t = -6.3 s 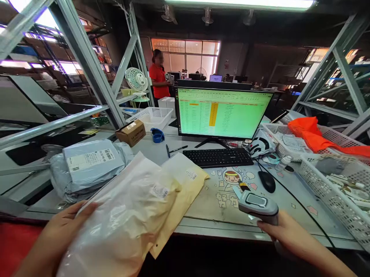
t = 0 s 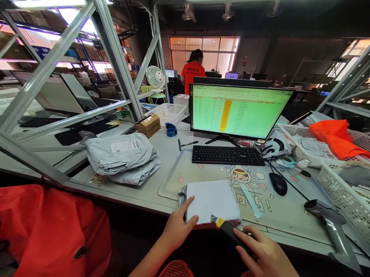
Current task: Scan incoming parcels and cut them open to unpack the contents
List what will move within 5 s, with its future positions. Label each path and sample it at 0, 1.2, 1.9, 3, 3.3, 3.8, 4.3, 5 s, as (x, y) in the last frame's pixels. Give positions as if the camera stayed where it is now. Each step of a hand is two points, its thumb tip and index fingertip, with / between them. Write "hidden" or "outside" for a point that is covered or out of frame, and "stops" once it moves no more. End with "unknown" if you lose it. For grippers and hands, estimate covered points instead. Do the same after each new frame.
black and yellow utility knife: (232, 234) (231, 219) (268, 206) (277, 213) stops
small grey plastic parcel: (210, 202) (213, 193) (215, 195) (216, 187) (215, 188) (216, 187) (205, 212) (199, 218)
left hand: (194, 216)/(192, 197) (210, 207)/(209, 193) (214, 198)/(212, 197) (204, 194)/(205, 190) (200, 192)/(209, 192) (209, 188)/(208, 191) (211, 217)/(207, 217) (172, 203)/(160, 211)
right hand: (241, 246)/(233, 231) (234, 230)/(229, 213) (262, 206)/(264, 198) (220, 211)/(214, 199) (220, 209)/(216, 200) (213, 204)/(212, 197) (217, 216)/(215, 218) (241, 228)/(244, 234)

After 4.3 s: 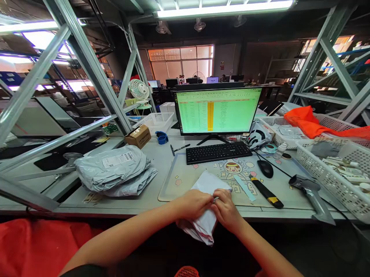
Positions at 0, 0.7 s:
small grey plastic parcel: (203, 205) (199, 211)
left hand: (210, 208)/(207, 209) (173, 203)/(162, 213)
right hand: (215, 204)/(213, 207) (237, 211)/(240, 216)

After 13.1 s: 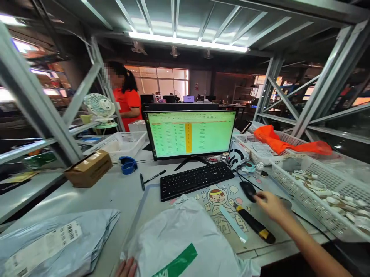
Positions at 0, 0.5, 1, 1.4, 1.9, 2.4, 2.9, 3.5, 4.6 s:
black and yellow utility knife: (254, 223) (254, 223) (251, 222) (270, 224) outside outside outside (249, 199) (257, 224)
large plastic parcel with green stripe: hidden hidden (186, 256) (191, 272) outside outside (179, 272) outside outside
right hand: (255, 196)/(253, 198) (214, 182)/(217, 175) (256, 229)/(258, 220) (273, 241)/(269, 225) outside outside/(218, 271) outside/(219, 257) (249, 199)/(252, 196) outside

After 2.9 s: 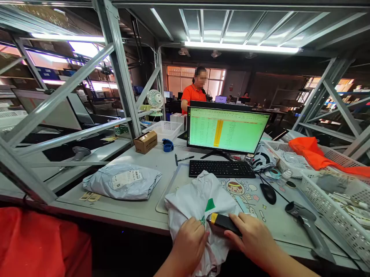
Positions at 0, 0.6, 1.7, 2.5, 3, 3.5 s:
black and yellow utility knife: (225, 223) (265, 195) (267, 205) stops
large plastic parcel with green stripe: (201, 212) (203, 219) (206, 230) (189, 233) (195, 222) (186, 203)
brown cardboard box with red tape: hidden hidden (222, 230) (205, 243) (191, 202) (180, 167)
left hand: (204, 229)/(202, 239) (190, 227)/(191, 231) (180, 215)/(170, 221) outside (164, 234)/(155, 204) (147, 191)/(152, 196)
right hand: (227, 231)/(229, 218) (265, 195)/(270, 195) (245, 239)/(251, 250) (216, 245)/(206, 231) (186, 200)/(203, 207) (192, 169)/(202, 175)

